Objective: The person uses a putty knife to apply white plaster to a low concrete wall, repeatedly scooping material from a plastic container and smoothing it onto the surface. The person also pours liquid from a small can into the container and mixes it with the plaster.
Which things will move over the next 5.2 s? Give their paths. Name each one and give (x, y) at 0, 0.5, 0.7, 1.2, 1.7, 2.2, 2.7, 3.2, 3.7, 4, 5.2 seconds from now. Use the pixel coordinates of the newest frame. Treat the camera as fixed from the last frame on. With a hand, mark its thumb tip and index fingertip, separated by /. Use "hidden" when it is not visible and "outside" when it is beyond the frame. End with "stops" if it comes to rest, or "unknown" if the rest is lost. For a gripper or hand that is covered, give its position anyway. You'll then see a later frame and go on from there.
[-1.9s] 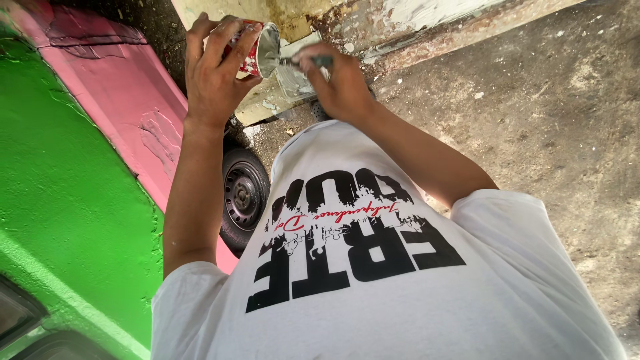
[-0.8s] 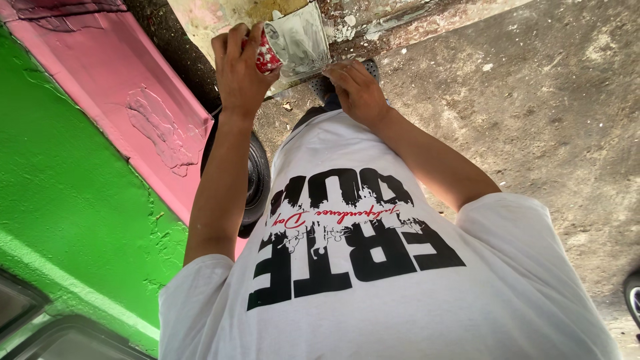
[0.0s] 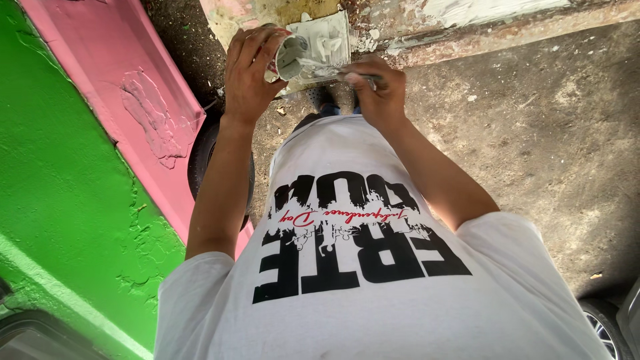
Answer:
small red and white can: (284, 54) (225, 62) (224, 57) (241, 45) (238, 36) (251, 50) (227, 49) (195, 62) (91, 113) stops
dark-handled stirring knife: (340, 74) (292, 68) (291, 70) (303, 72) (350, 60) (299, 62) (306, 61) (233, 67) (143, 102) stops
square plastic plaster tray: (321, 46) (321, 46) (321, 46) (321, 46) (321, 46) (321, 46) (321, 46) (321, 46) (321, 46) (321, 46) (290, 75)
flat putty scraper: hidden hidden hidden hidden hidden hidden hidden hidden hidden (348, 32) (314, 63)
left hand: (285, 78)/(281, 36) (258, 74)/(260, 25) (258, 70)/(255, 23) (256, 60)/(259, 20) (259, 62)/(251, 15) (288, 82)/(288, 37) (273, 76)/(248, 35) (259, 83)/(224, 51) (249, 88)/(218, 78) (241, 89)/(238, 88) (258, 97)/(262, 94)
right hand: (348, 77)/(346, 72) (316, 69)/(313, 62) (316, 66)/(309, 60) (321, 65)/(312, 64) (373, 54)/(362, 53) (310, 59)/(311, 53) (340, 66)/(341, 62) (261, 70)/(261, 61) (346, 46)/(346, 35) (343, 35)/(349, 31) (316, 59)/(319, 50)

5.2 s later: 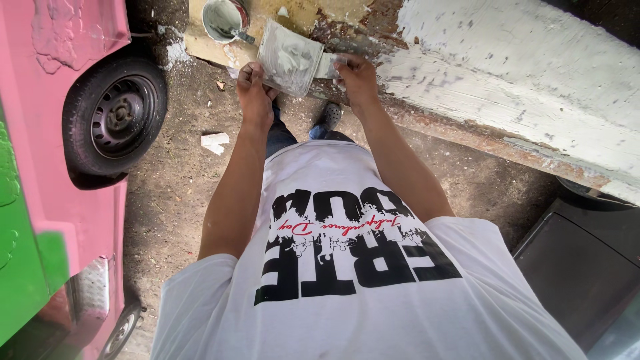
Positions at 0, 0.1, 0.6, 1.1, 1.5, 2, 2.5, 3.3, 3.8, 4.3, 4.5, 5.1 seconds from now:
square plastic plaster tray: (289, 59) (285, 60) (293, 57) (299, 70) (295, 70) (295, 68) (289, 67) (279, 44) (296, 56) (296, 59) (302, 51) (307, 73)
flat putty scraper: (329, 66) (328, 65) (370, 43) (326, 72) (321, 65) (328, 69) (327, 76) (353, 60) (348, 65) (358, 66) (325, 71) (335, 88)
left hand: (257, 66)/(260, 65) (251, 63)/(254, 64) (253, 24)/(272, 22) (262, 23)/(289, 31) (247, 28)/(276, 33) (241, 26)/(272, 32) (237, 25)/(267, 30) (221, 12)/(244, 11) (264, 42)/(284, 39) (282, 46)/(294, 38) (287, 36)/(302, 34) (293, 22)/(279, 57)
right hand: (336, 64)/(338, 56) (336, 62)/(336, 56) (375, 53)/(384, 55) (335, 84)/(326, 80) (334, 89)/(321, 71) (339, 100)/(331, 66) (338, 103)/(329, 63) (356, 76)/(366, 56) (358, 74)/(367, 61) (365, 75)/(370, 62) (328, 92)/(329, 66) (344, 102)/(329, 85)

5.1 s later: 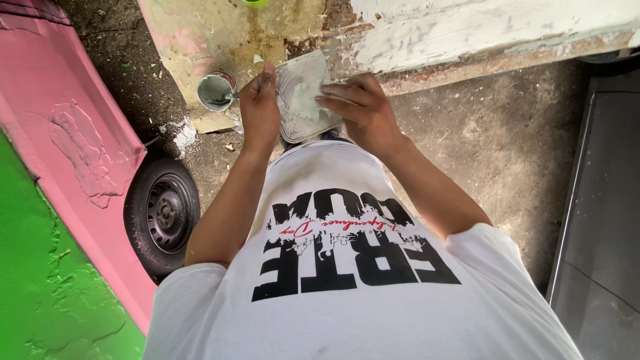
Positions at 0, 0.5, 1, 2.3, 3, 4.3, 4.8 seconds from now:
square plastic plaster tray: (305, 97) (308, 102) (309, 77) (352, 80) (365, 68) (358, 67) (363, 66)
flat putty scraper: (326, 101) (342, 104) (355, 85) (375, 75) (405, 47) (381, 86) (392, 56)
left hand: (269, 64)/(271, 98) (279, 62)/(294, 76) (262, 52)/(285, 60) (326, 46)/(321, 78) (336, 40)/(333, 69) (337, 46)/(337, 68) (345, 56)/(351, 52)
right hand: (340, 109)/(318, 102) (343, 105)/(326, 112) (364, 84)/(352, 67) (389, 86)/(372, 79) (418, 68)/(410, 53) (384, 90)/(372, 78) (401, 65)/(400, 49)

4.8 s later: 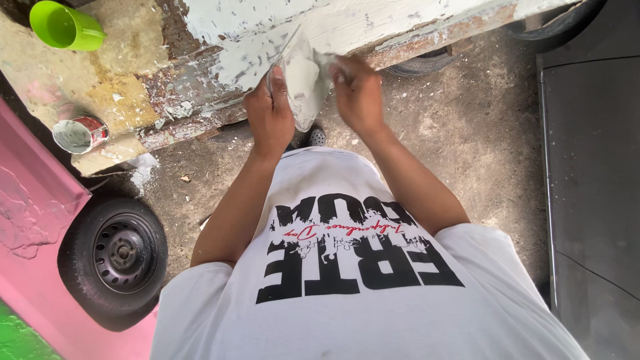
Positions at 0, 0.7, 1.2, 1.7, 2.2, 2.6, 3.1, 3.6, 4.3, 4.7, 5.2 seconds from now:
square plastic plaster tray: (299, 79) (284, 73) (292, 79) (296, 86) (297, 87) (297, 88) (294, 77) (275, 62) (287, 62) (275, 52) (279, 67)
flat putty scraper: (328, 66) (310, 104) (319, 69) (317, 46) (308, 55) (311, 75) (311, 60) (318, 81) (353, 61) (319, 79) (312, 56)
left hand: (277, 73)/(288, 70) (246, 57)/(263, 65) (256, 60)/(265, 90) (269, 58)/(268, 84) (270, 56)/(269, 88) (261, 54)/(280, 74) (252, 44)/(276, 51) (246, 52)/(268, 67) (242, 57)/(263, 48) (235, 63)/(258, 55) (246, 72)/(266, 64)
right hand: (339, 73)/(334, 59) (320, 112)/(302, 99) (330, 83)/(308, 71) (349, 59)/(325, 40) (341, 65)/(314, 62) (329, 77)/(302, 83) (341, 59)/(309, 54) (319, 82)/(323, 71) (360, 60)/(356, 50) (332, 89)/(330, 83) (324, 68)/(312, 57)

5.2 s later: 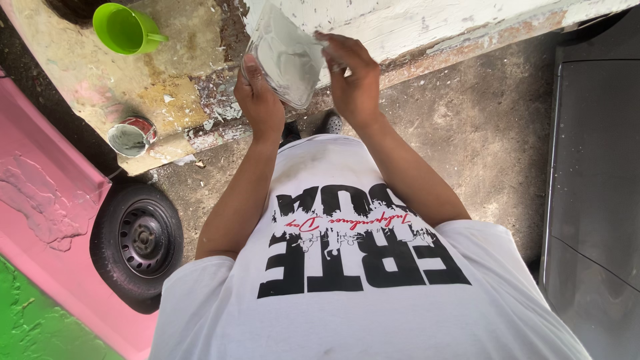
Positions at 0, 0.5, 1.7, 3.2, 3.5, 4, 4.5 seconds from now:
square plastic plaster tray: (285, 56) (244, 60) (277, 77) (299, 72) (297, 65) (295, 59) (284, 57)
flat putty scraper: (320, 44) (343, 56) (330, 67) (355, 76) (355, 80) (328, 87) (318, 95)
left hand: (249, 62)/(271, 52) (205, 68)/(228, 61) (236, 84)/(237, 75) (258, 66)/(259, 63) (255, 60)/(261, 53) (250, 53)/(260, 46) (239, 60)/(248, 50)
right hand: (332, 57)/(319, 45) (357, 61)/(351, 60) (325, 81)/(322, 67) (364, 84)/(358, 73) (359, 83)/(355, 80) (337, 101)/(332, 89) (319, 103)/(318, 92)

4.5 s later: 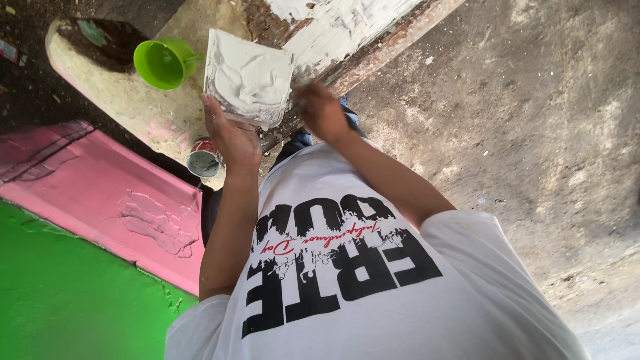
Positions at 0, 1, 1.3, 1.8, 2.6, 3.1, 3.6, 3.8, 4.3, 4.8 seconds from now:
square plastic plaster tray: (248, 78) (244, 83) (245, 83) (252, 94) (255, 76) (249, 76) (246, 78) (249, 80) (273, 64) (303, 91)
flat putty scraper: (298, 98) (313, 64) (352, 54) (353, 46) (298, 80) (293, 74) (291, 82) (347, 21) (346, 35) (330, 65)
left hand: (204, 102)/(214, 82) (231, 105)/(237, 91) (219, 107)/(230, 89) (228, 120)/(237, 105) (229, 108)/(237, 86) (220, 108)/(230, 90) (216, 109)/(230, 93) (220, 109)/(232, 94) (241, 88)/(258, 74) (285, 112)/(285, 95)
right hand: (302, 105)/(296, 96) (324, 63)/(321, 65) (360, 58)/(356, 51) (362, 50)/(350, 38) (313, 86)/(302, 73) (306, 80)/(295, 71) (296, 92)/(287, 82) (346, 35)/(335, 16) (361, 44)/(351, 31) (334, 69)/(333, 72)

